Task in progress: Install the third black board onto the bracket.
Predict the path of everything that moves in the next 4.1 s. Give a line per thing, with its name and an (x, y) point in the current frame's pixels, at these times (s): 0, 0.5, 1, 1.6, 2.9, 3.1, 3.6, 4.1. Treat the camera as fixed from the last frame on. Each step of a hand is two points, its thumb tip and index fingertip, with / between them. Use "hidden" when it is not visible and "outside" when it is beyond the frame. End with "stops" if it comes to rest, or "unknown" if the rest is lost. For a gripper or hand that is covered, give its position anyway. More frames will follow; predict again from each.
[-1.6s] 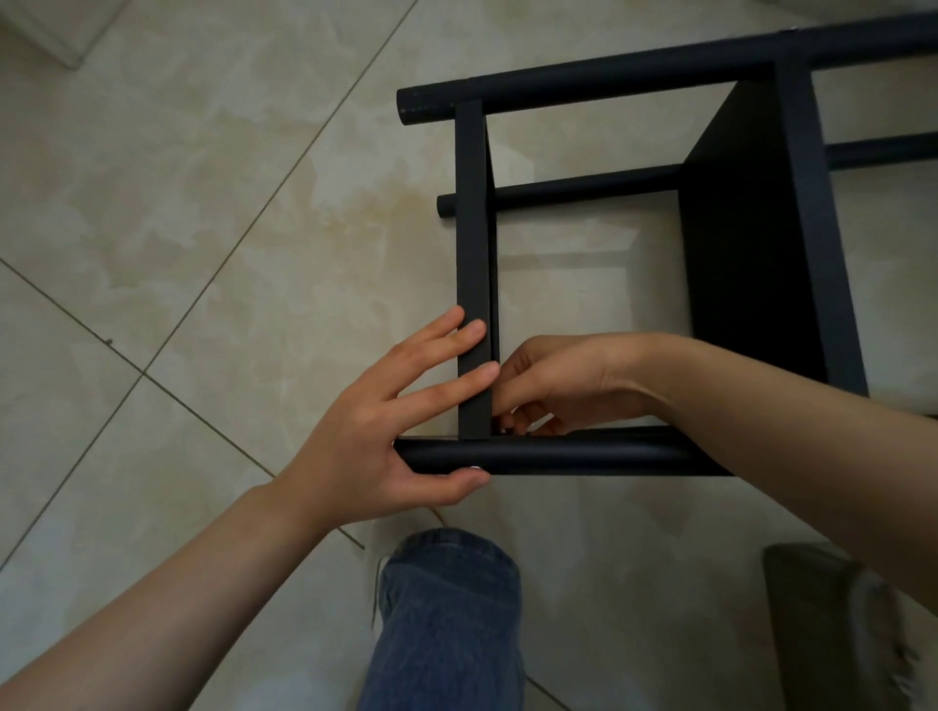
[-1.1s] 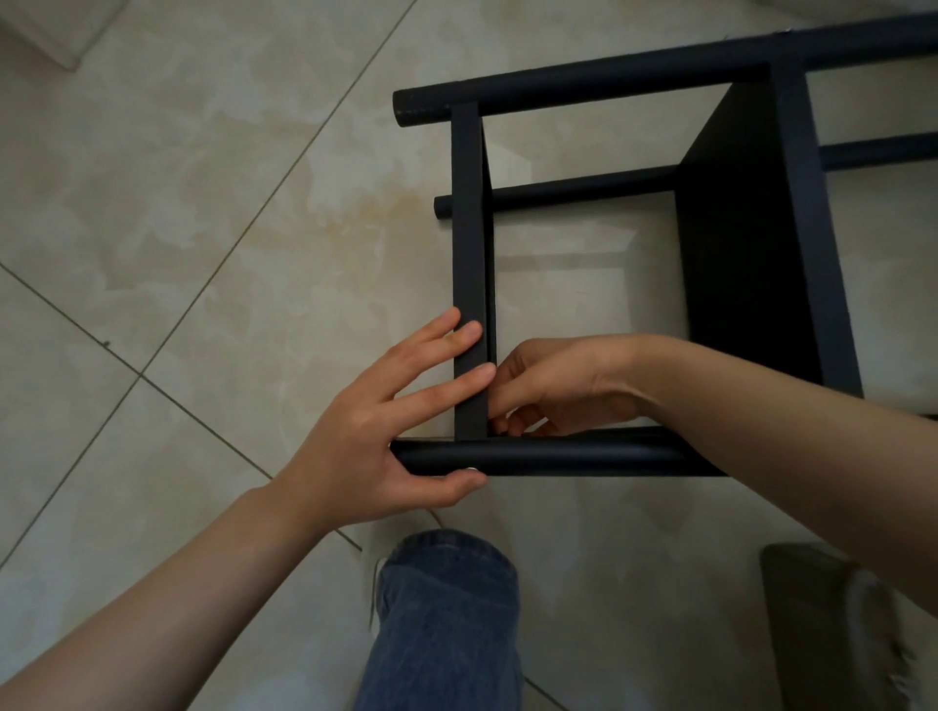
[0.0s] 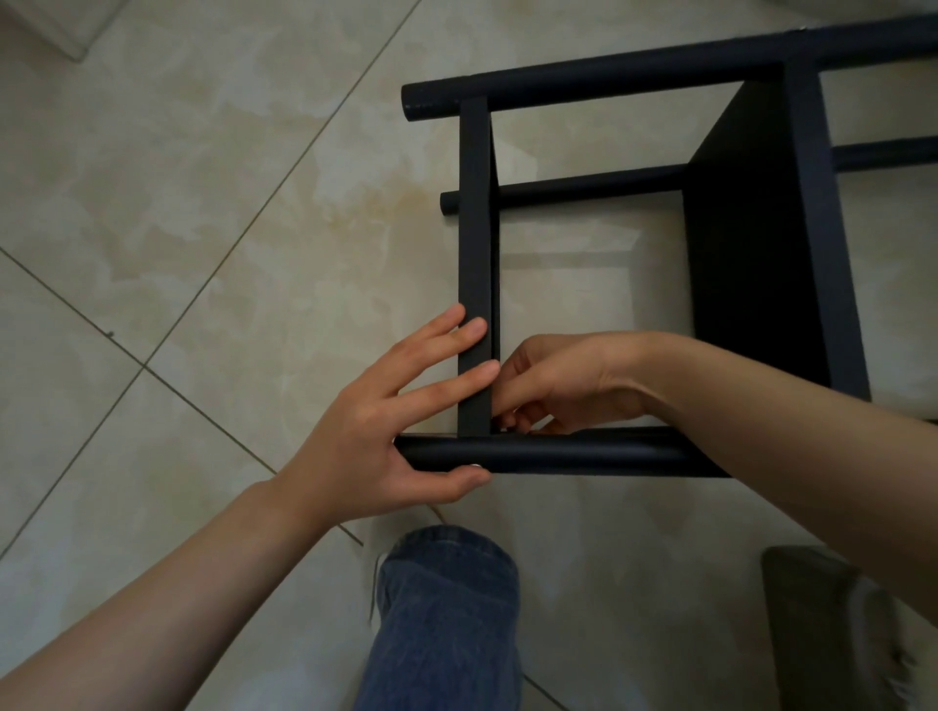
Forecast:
right hand: (473, 428)/(494, 431) (482, 428)/(493, 434) (478, 429)/(495, 437) (482, 429)/(496, 435) (480, 426)/(481, 440) stops

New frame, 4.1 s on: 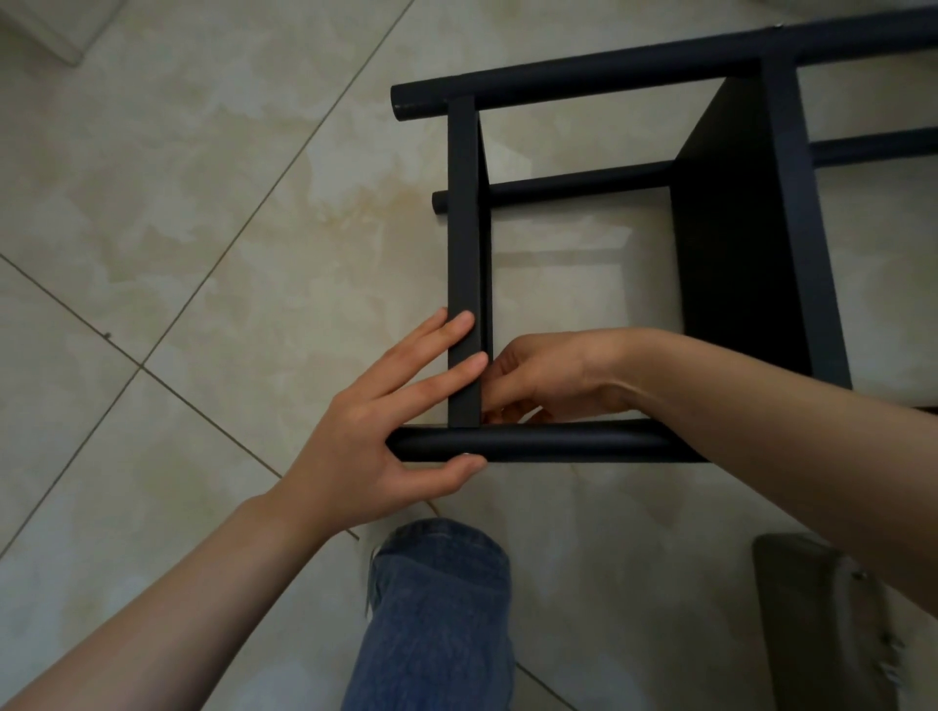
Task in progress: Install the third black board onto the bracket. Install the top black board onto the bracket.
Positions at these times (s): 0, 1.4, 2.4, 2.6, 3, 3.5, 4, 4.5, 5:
black three-tier shelf rack: (744, 252) (819, 243) hidden hidden hidden hidden hidden hidden hidden
left hand: (484, 443)/(477, 348) (473, 413)/(459, 342) unknown
right hand: (461, 417)/(470, 437) (602, 437)/(557, 385) unknown

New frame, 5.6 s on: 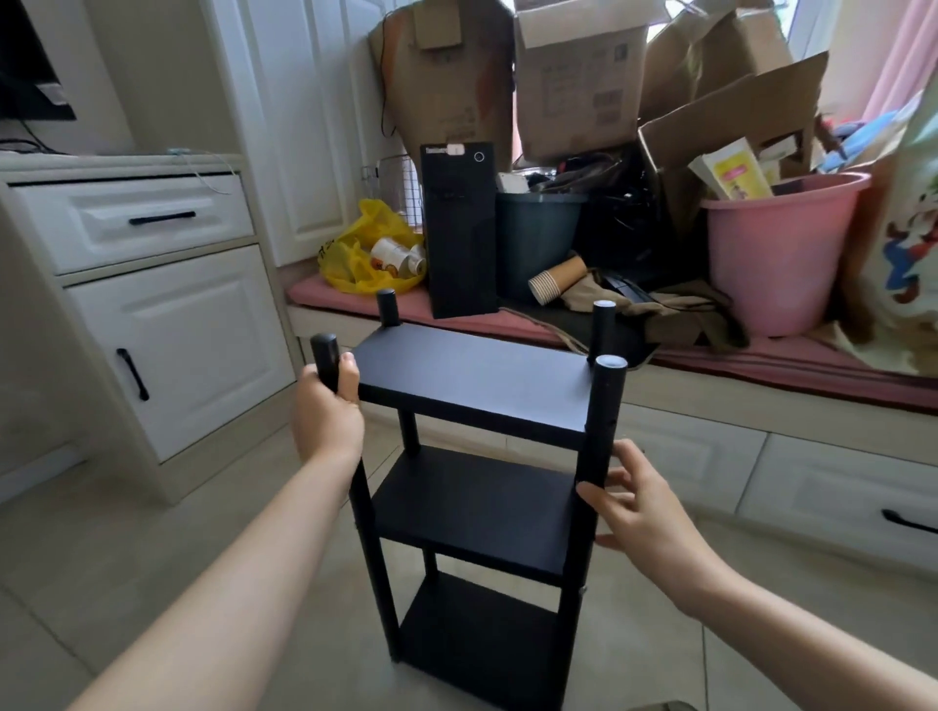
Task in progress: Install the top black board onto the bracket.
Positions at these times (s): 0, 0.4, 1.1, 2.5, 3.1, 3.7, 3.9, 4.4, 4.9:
black three-tier shelf rack: (472, 510) (485, 516) (509, 528) (506, 535) (502, 539) (509, 543) (504, 543) (522, 552) (541, 573)
translucent gray plastic box: (667, 707) (667, 707) (667, 707) (667, 707) (667, 707) (667, 707) (667, 707) (667, 707) outside
left hand: (339, 350)/(338, 383) (369, 352)/(307, 353) (573, 462)/(594, 460) (581, 451)/(601, 433) (583, 447)/(604, 435) (584, 444)/(605, 432) (589, 454)/(608, 439) (596, 460)/(615, 452) (598, 466)/(615, 454)
right hand: (580, 483)/(580, 460) (586, 499)/(579, 472) (598, 506)/(588, 485) (599, 459)/(615, 392) (613, 452)/(593, 375) (611, 452)/(598, 374) (615, 457)/(607, 384) (691, 562)/(682, 584) outside

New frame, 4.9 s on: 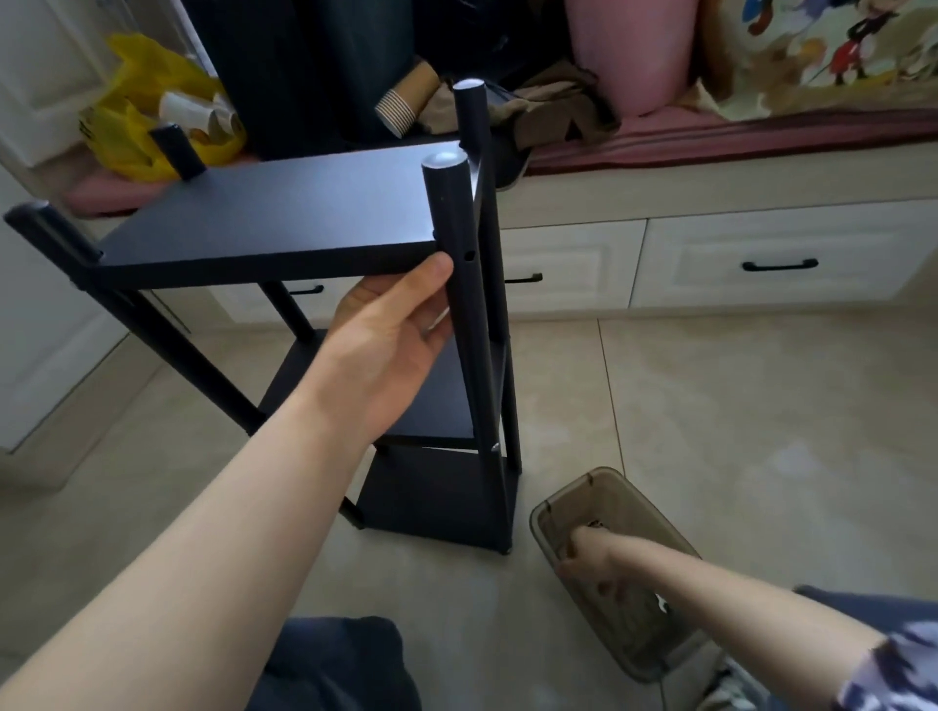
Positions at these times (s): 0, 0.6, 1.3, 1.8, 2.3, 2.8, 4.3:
black three-tier shelf rack: (410, 403) (410, 396) (435, 355) (435, 353) (356, 393) (352, 394) (362, 377)
translucent gray plastic box: (619, 575) (603, 527) (598, 519) stops
silver screw: hidden hidden hidden hidden (545, 443) (486, 391) (491, 281)
left hand: (447, 266)/(460, 244) (444, 269)/(456, 248) (450, 264)/(462, 247) (448, 258)/(464, 253) (432, 249)/(467, 241) (427, 241)/(462, 232) (423, 240)/(458, 223)
right hand: (555, 567)/(584, 572) (576, 513)/(564, 510) (594, 506)/(587, 501) (590, 507)/(585, 511) (537, 464)/(536, 461) (506, 405)/(503, 405) (501, 237)/(420, 103)

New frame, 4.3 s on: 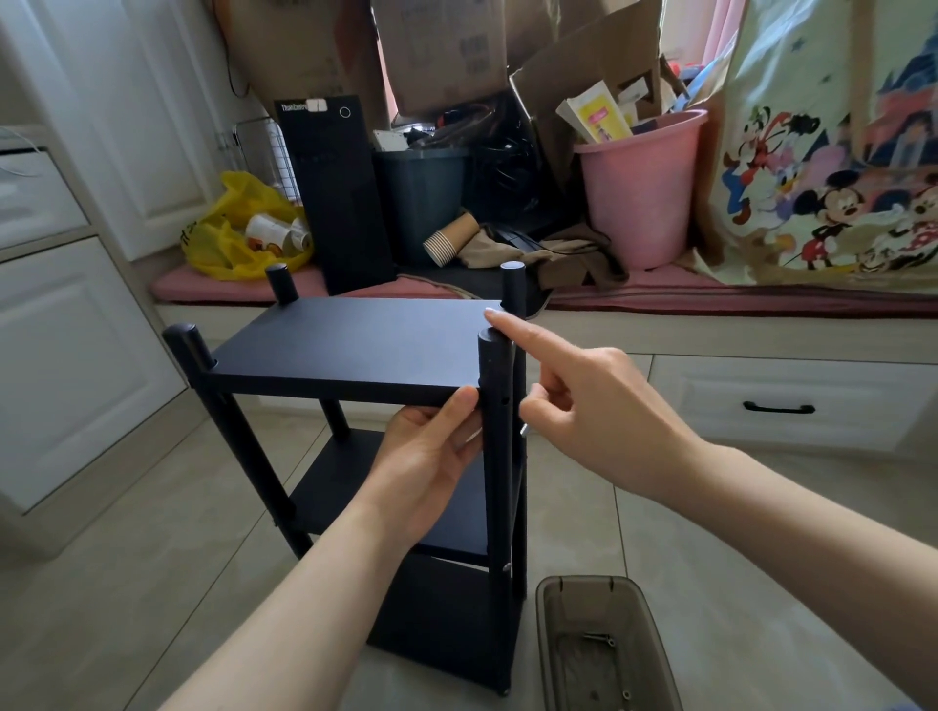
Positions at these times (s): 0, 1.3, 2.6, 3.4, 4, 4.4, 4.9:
silver screw: (523, 428) (530, 405) (515, 418) stops
left hand: (471, 386)/(498, 375) (485, 405)/(505, 385) (486, 400)/(504, 387) (481, 405)/(506, 392) stops
right hand: (533, 393)/(484, 301) (541, 407)/(545, 398) (505, 440)/(525, 426) (519, 434)/(523, 428) (517, 435)/(521, 426) (522, 427)/(519, 425) (521, 431)/(527, 431)

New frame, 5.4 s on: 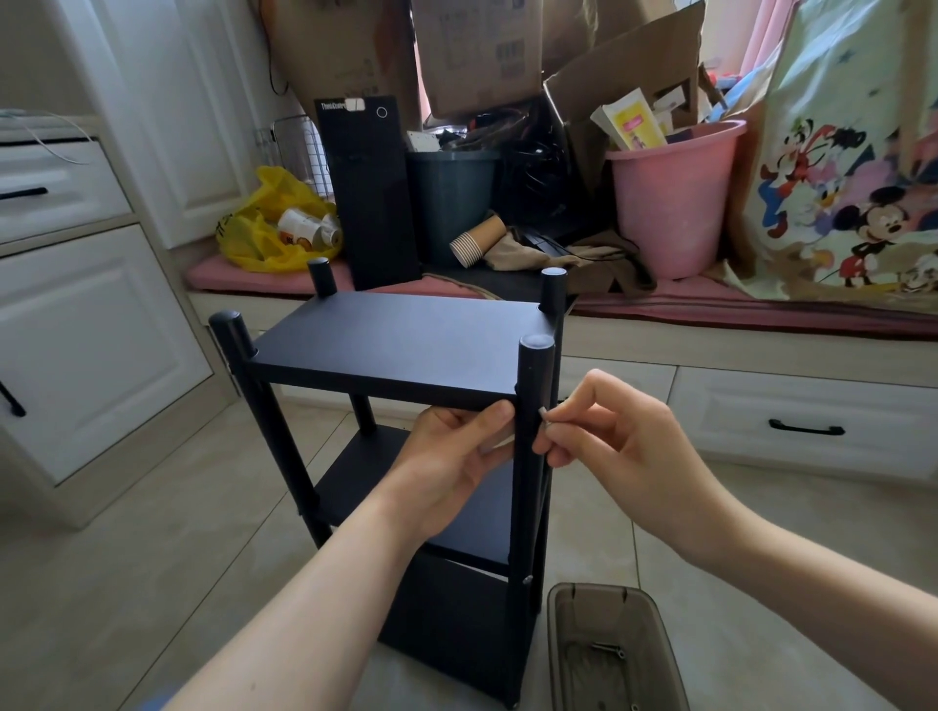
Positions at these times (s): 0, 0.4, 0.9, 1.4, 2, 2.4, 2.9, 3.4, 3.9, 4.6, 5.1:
black three-tier shelf rack: (431, 498) (432, 500) (430, 500) (431, 496) (439, 493) (450, 489) (447, 483) (433, 479) (437, 482) (424, 486) (428, 485)
silver screw: (544, 415) (545, 414) (545, 413) (546, 412) (553, 405) (597, 348) (549, 307) (548, 307) (551, 316) (584, 430) (572, 425)
left hand: (509, 402)/(535, 394) (509, 399)/(536, 394) (510, 396)/(534, 394) (508, 393)/(541, 394) (517, 388)/(543, 376) (518, 387)/(545, 374) (516, 390)/(538, 385) (523, 383)/(539, 383) (529, 391)/(546, 390) (538, 371)/(547, 388) (528, 387)/(551, 390)
right hand: (550, 428)/(563, 434) (555, 431)/(563, 435) (556, 425)/(567, 428) (555, 420)/(563, 424) (543, 422)/(557, 417) (620, 355)/(595, 353) (531, 332)/(521, 338) (533, 334)/(523, 347) (538, 342)/(527, 351) (616, 453)/(587, 429) (591, 452)/(573, 425)

